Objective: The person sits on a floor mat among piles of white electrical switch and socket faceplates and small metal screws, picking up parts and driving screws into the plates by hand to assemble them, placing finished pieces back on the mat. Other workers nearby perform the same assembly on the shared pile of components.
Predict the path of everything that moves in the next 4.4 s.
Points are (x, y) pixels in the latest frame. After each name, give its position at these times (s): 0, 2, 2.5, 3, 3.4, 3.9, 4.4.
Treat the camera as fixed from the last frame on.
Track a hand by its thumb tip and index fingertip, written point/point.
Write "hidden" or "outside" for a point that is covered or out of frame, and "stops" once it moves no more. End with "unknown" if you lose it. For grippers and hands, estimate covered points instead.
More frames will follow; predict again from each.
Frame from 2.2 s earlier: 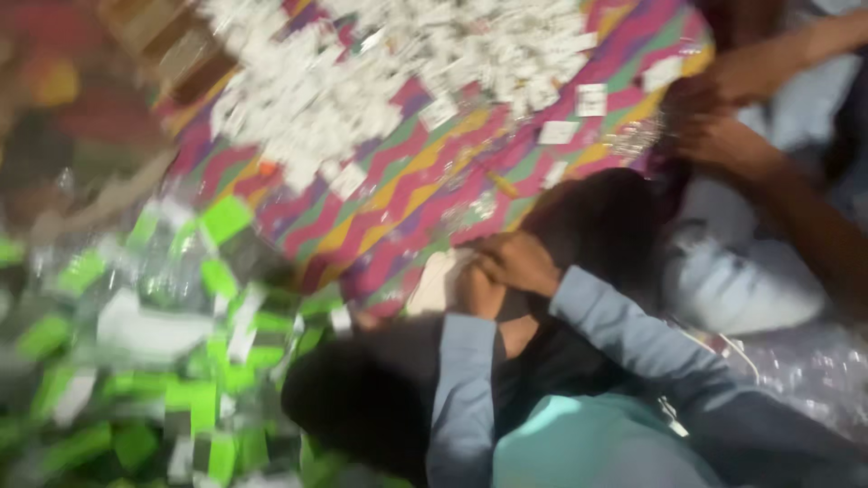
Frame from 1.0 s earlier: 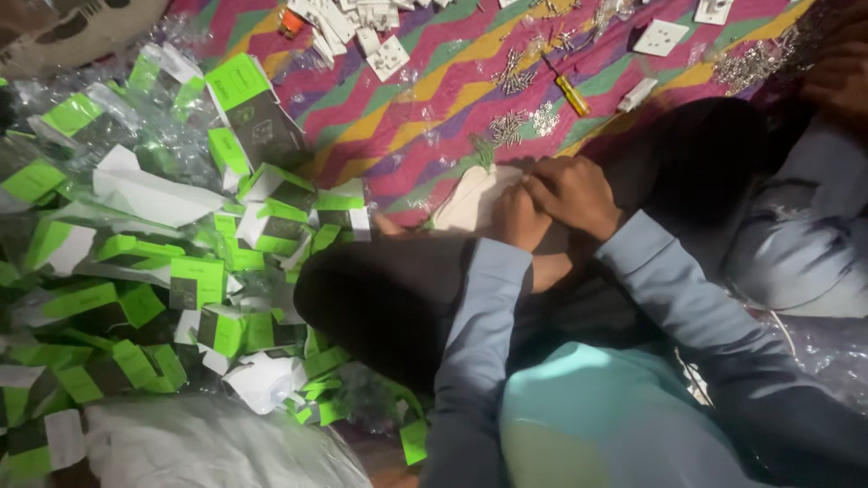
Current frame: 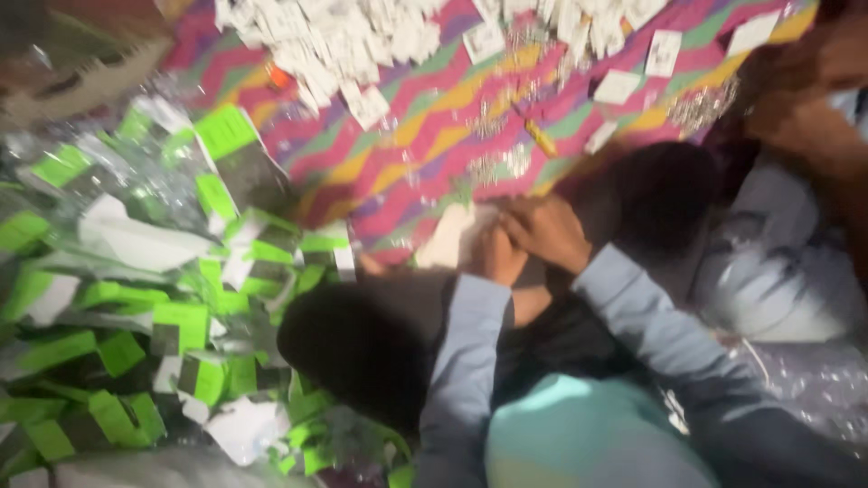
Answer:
yellow-handled screwdriver: (537, 134) (537, 134) (537, 134) (537, 134) (535, 107) (532, 81) hidden
left hand: (520, 224)/(513, 219) (505, 238)/(494, 230) (508, 238)/(492, 228) (512, 225)/(500, 219) (515, 217)/(506, 200) (483, 161)/(466, 142) (473, 155)/(465, 132)

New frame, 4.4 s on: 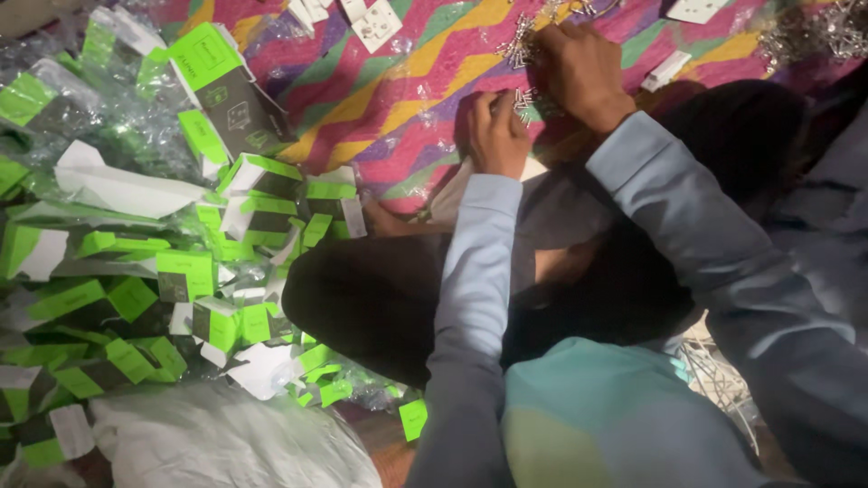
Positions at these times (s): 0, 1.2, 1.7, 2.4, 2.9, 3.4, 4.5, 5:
bunch of small metal screws: (523, 103) (525, 103) (515, 117) (534, 108) (534, 107) (535, 100) (511, 99) (504, 96)
left hand: (517, 112)/(513, 89) (516, 113)/(516, 92) (524, 101)/(520, 83) (537, 99)/(536, 94) (542, 94)/(541, 89) (541, 92)/(538, 89) (518, 93)/(517, 95) (505, 86)/(516, 88)
right hand: (539, 61)/(542, 44) (565, 44)/(565, 40) (545, 81)/(550, 73) (547, 113)/(544, 96) (562, 95)/(558, 83) (572, 84)/(566, 78) (511, 88)/(515, 90) (510, 97)/(507, 94)

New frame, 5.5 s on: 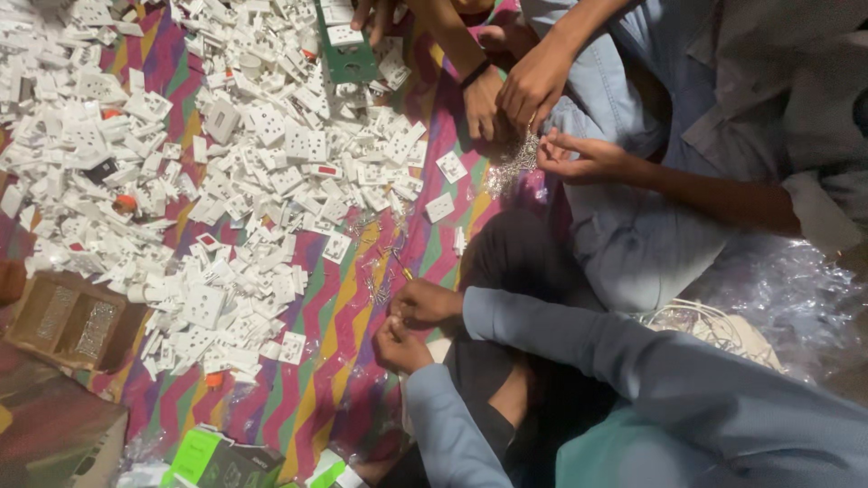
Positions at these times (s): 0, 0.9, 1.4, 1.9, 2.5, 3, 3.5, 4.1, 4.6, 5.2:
right hand: (395, 314)/(392, 315) (398, 316)/(395, 318) (395, 318)/(395, 318) (393, 319)/(394, 318) (407, 300)/(396, 290) (415, 292)/(409, 283) (395, 298)/(391, 294) (385, 299)/(381, 289) (381, 301)/(380, 292) (384, 311)/(383, 312)

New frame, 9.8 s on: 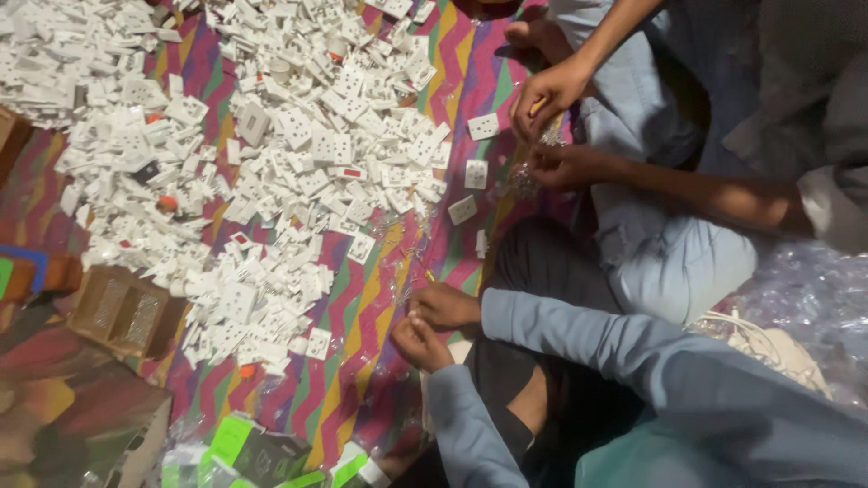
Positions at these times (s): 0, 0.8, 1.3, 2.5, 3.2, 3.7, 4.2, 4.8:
right hand: (409, 315)/(410, 314) (412, 313)/(414, 310) (411, 322)/(409, 318) (423, 300)/(423, 296) (404, 302)/(397, 299) (400, 304)/(398, 298) (413, 328)/(405, 322) (403, 327)/(395, 326)

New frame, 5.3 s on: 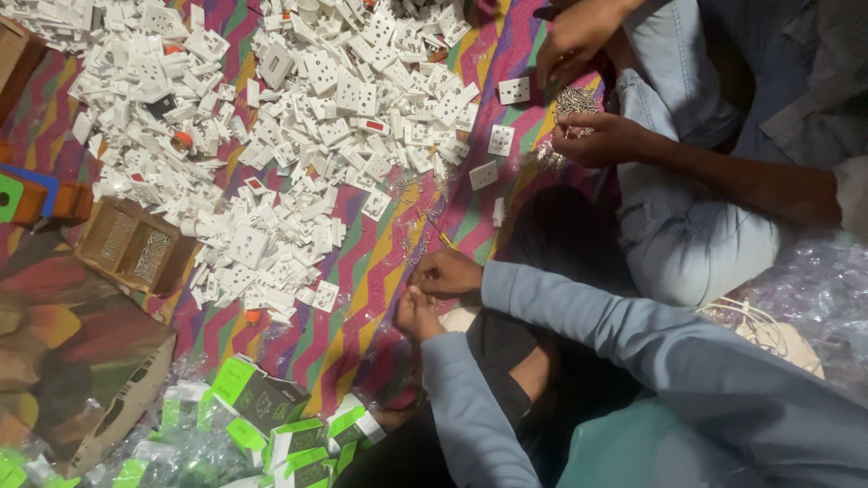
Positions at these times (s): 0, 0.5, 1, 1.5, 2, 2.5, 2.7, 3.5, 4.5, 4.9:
bunch of small metal screws: (412, 289) hidden hidden hidden (418, 284) (421, 285) (421, 285) (415, 286) (422, 275) (423, 275)

